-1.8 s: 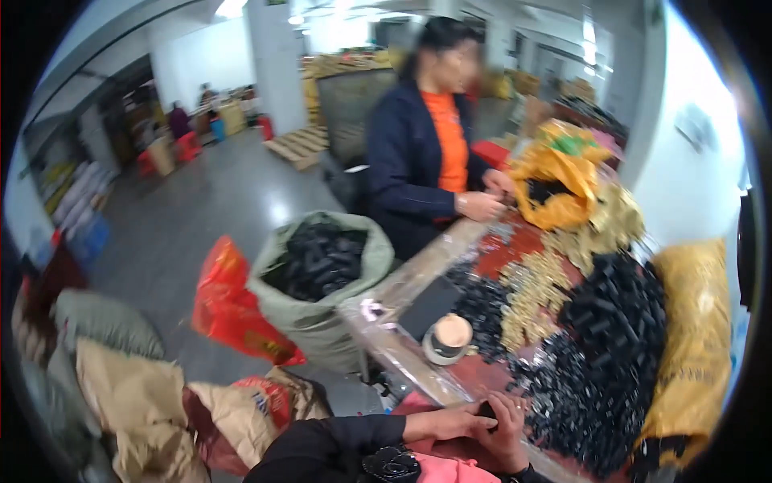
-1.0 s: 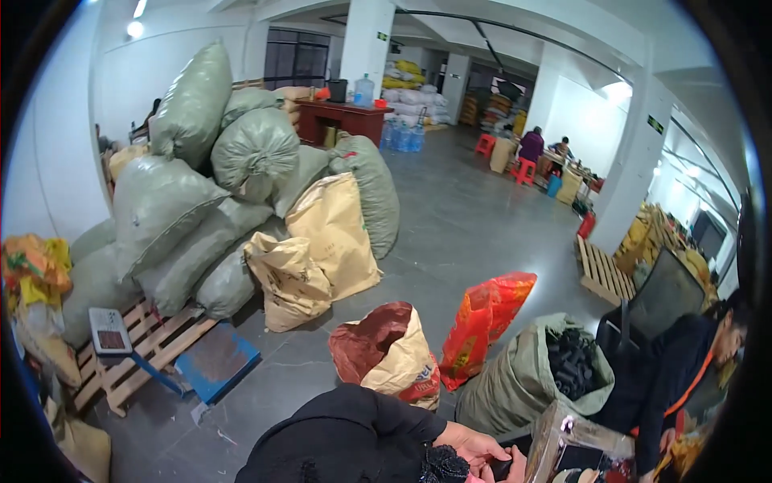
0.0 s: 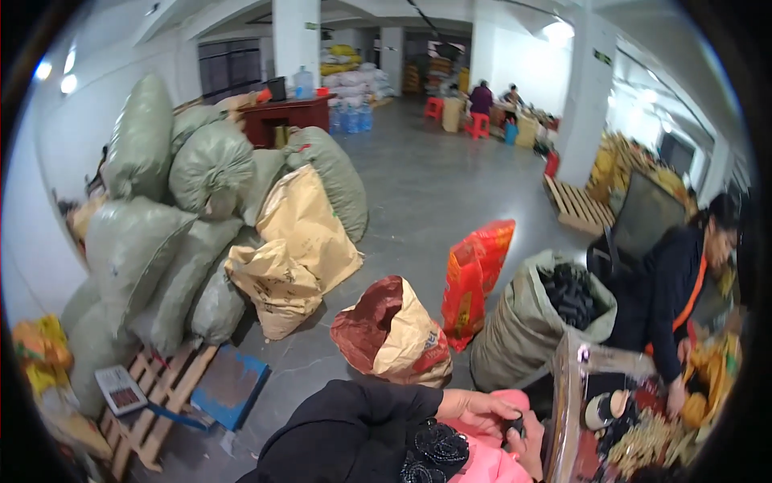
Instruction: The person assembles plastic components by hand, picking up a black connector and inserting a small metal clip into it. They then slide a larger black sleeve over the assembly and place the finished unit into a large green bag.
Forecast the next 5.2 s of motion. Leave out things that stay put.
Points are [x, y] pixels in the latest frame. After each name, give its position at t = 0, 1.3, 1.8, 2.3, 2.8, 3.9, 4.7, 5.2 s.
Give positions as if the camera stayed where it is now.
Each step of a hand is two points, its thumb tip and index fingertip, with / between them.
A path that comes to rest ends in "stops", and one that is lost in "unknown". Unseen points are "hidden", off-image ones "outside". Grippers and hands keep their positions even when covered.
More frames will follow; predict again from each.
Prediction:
black cylindrical sleeve assembly: [516, 426] outside hidden hidden hidden hidden hidden hidden
left hand: [517, 415]/[528, 419] [527, 482]/outside outside outside [553, 466]/outside [562, 468]/[558, 477] [558, 477]/[560, 476] [568, 470]/[564, 472]
right hand: [507, 434]/[515, 416] outside unknown

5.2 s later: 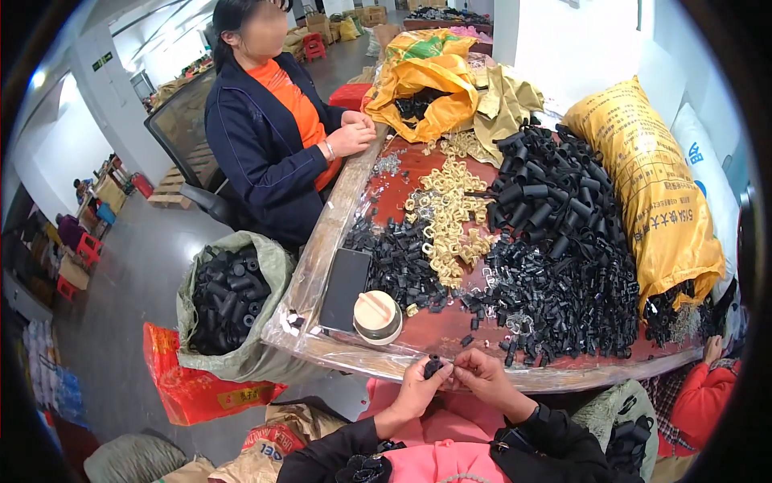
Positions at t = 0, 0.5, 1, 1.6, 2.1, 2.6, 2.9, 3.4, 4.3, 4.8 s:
black plastic connector: [433, 367] [438, 371] [441, 371] [449, 382] [399, 411] [380, 436] [406, 430] [461, 373] [473, 344] [472, 342]
left hand: [450, 366]/[450, 367] [452, 373]/[454, 374] [453, 375]/[455, 375] [445, 377]/[455, 374] [393, 405]/[398, 398] [372, 428]/[381, 429] [398, 423]/[406, 418] [448, 375]/[458, 372] [462, 341]/[471, 343] [462, 337]/[473, 341]
right hand: [457, 370]/[456, 366] [463, 378]/[464, 372] [465, 381]/[466, 377] [458, 394]/[461, 391] [404, 418]/[399, 414] [377, 438]/[379, 437] [407, 430]/[411, 427] [479, 378]/[481, 375] [486, 375]/[481, 352] [476, 366]/[475, 344]

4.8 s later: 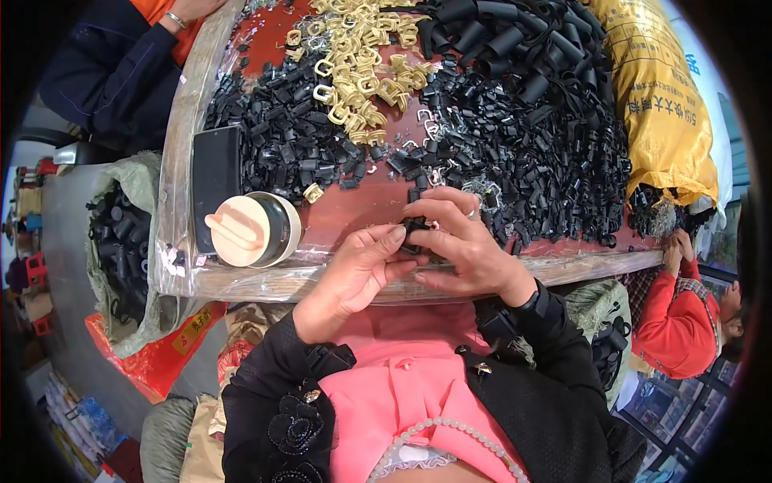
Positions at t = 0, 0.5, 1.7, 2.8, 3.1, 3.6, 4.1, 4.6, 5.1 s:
black plastic connector: [414, 234] [412, 231] [410, 222] [381, 269] [314, 328] [270, 392] [312, 371] [377, 293] [410, 265]
left hand: [398, 229]/[415, 229] [395, 230]/[414, 230] [397, 227]/[413, 218] [366, 281]/[375, 259] [309, 345]/[310, 321] [271, 403]/[270, 387] [308, 388]/[306, 363] [367, 309]/[376, 290] [391, 276]/[405, 263]
right hand: [424, 271]/[419, 241] [435, 136]/[437, 127] [444, 208]/[444, 209] [401, 273]/[395, 268] [340, 317]/[336, 303] [307, 417]/[302, 402] [335, 355]/[337, 354] [422, 282]/[426, 288] [440, 261]/[441, 266]

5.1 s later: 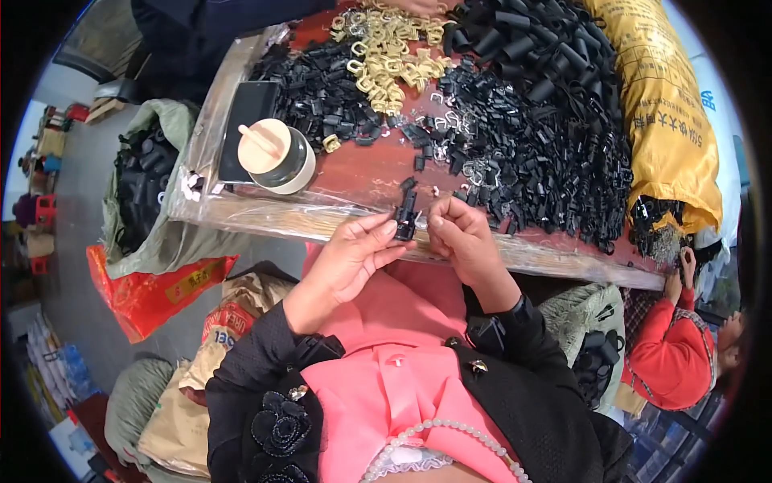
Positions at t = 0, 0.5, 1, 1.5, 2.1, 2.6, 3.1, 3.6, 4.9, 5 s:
black plastic connector: [405, 217] [401, 226] [395, 234] [386, 227] [379, 223] [378, 220] [384, 219] [377, 223] [370, 221] [370, 221]
gold plastic piece: hidden hidden hidden hidden hidden [422, 97] [386, 226] [376, 233] [371, 230] [370, 230]
left hand: [386, 223]/[401, 216] [384, 232]/[399, 224] [380, 239]/[397, 233] [370, 238]/[386, 227] [364, 235]/[378, 223] [365, 232]/[378, 221] [370, 232]/[382, 220] [367, 233]/[379, 225] stops
right hand: [433, 217]/[434, 223] [415, 229]/[419, 232] [402, 243]/[411, 244] [408, 234]/[416, 228] [395, 120]/[403, 108] [414, 117]/[425, 112] [396, 219]/[396, 224] [392, 216]/[391, 206] [385, 228]/[377, 208] [382, 228]/[376, 207]

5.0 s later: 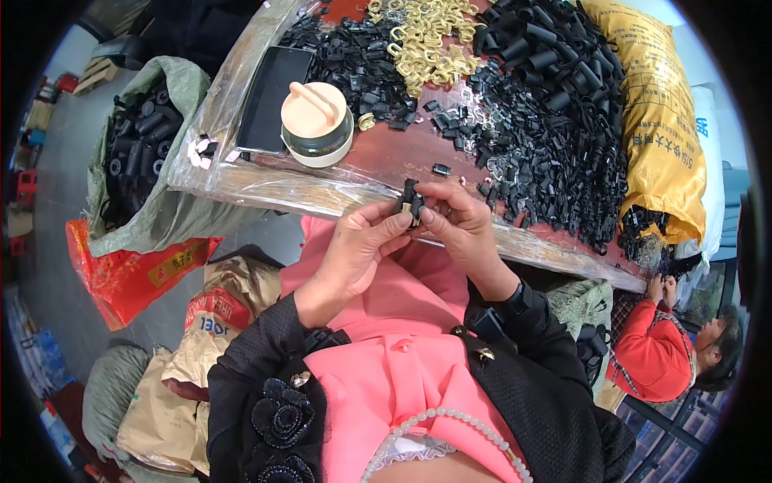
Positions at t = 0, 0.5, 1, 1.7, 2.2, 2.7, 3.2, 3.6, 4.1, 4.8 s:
large black plastic sleeve: hidden hidden hidden hidden hidden [550, 104] [560, 128] [499, 181] [450, 211] [450, 221]
left hand: [403, 214]/[410, 203] [393, 212]/[404, 204] [389, 215]/[399, 203] [390, 215]/[398, 204] [391, 218]/[405, 222] [393, 212]/[404, 209] [394, 213]/[404, 206] [407, 206]/[414, 193] [409, 210]/[414, 199] [414, 215]/[417, 203]
right hand: [423, 211]/[417, 189] [411, 215]/[409, 179] [414, 214]/[414, 195] [413, 219]/[414, 204] [415, 232]/[422, 212] [559, 113]/[554, 102] [565, 139]/[570, 119] [512, 196]/[510, 167] [461, 226]/[455, 198] [453, 234]/[452, 206]

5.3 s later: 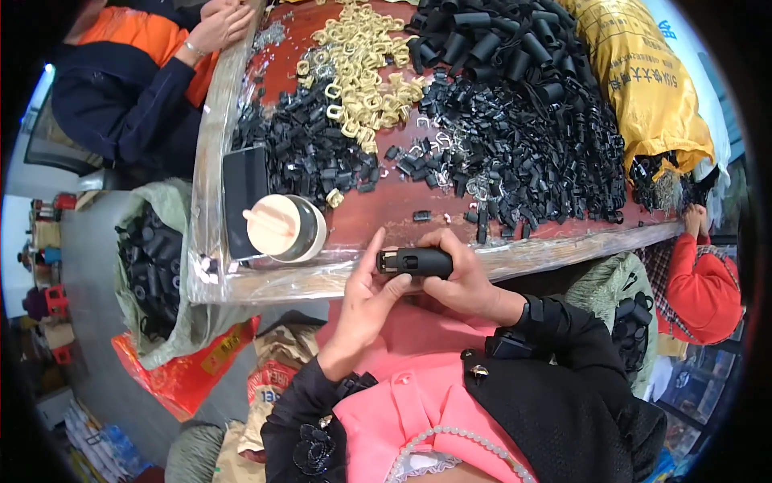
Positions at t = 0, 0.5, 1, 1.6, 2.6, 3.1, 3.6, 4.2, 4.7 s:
black plastic connector: [388, 261] [396, 260] [400, 246] hidden hidden hidden hidden hidden hidden
large black plastic sleeve: [425, 262] [421, 272] [426, 267] [452, 283] hidden hidden hidden hidden hidden
black plastic connector: hidden hidden hidden hidden hidden [421, 231] [389, 231] [402, 221] [420, 219]
left hand: [408, 274]/[384, 230] [407, 279]/[383, 226] [406, 265]/[404, 240] [446, 274]/[439, 239] [452, 258]/[459, 240] [426, 245]/[433, 227] [400, 238]/[403, 226] [428, 226]/[425, 218] [439, 221]/[435, 219]
right hand: [432, 277]/[425, 246] [440, 299]/[393, 235] [461, 255]/[395, 228] [460, 271]/[445, 260] [584, 194]/[590, 199] [444, 262]/[441, 253] [435, 184]/[440, 180] [451, 182]/[451, 181] [437, 214]/[434, 211]

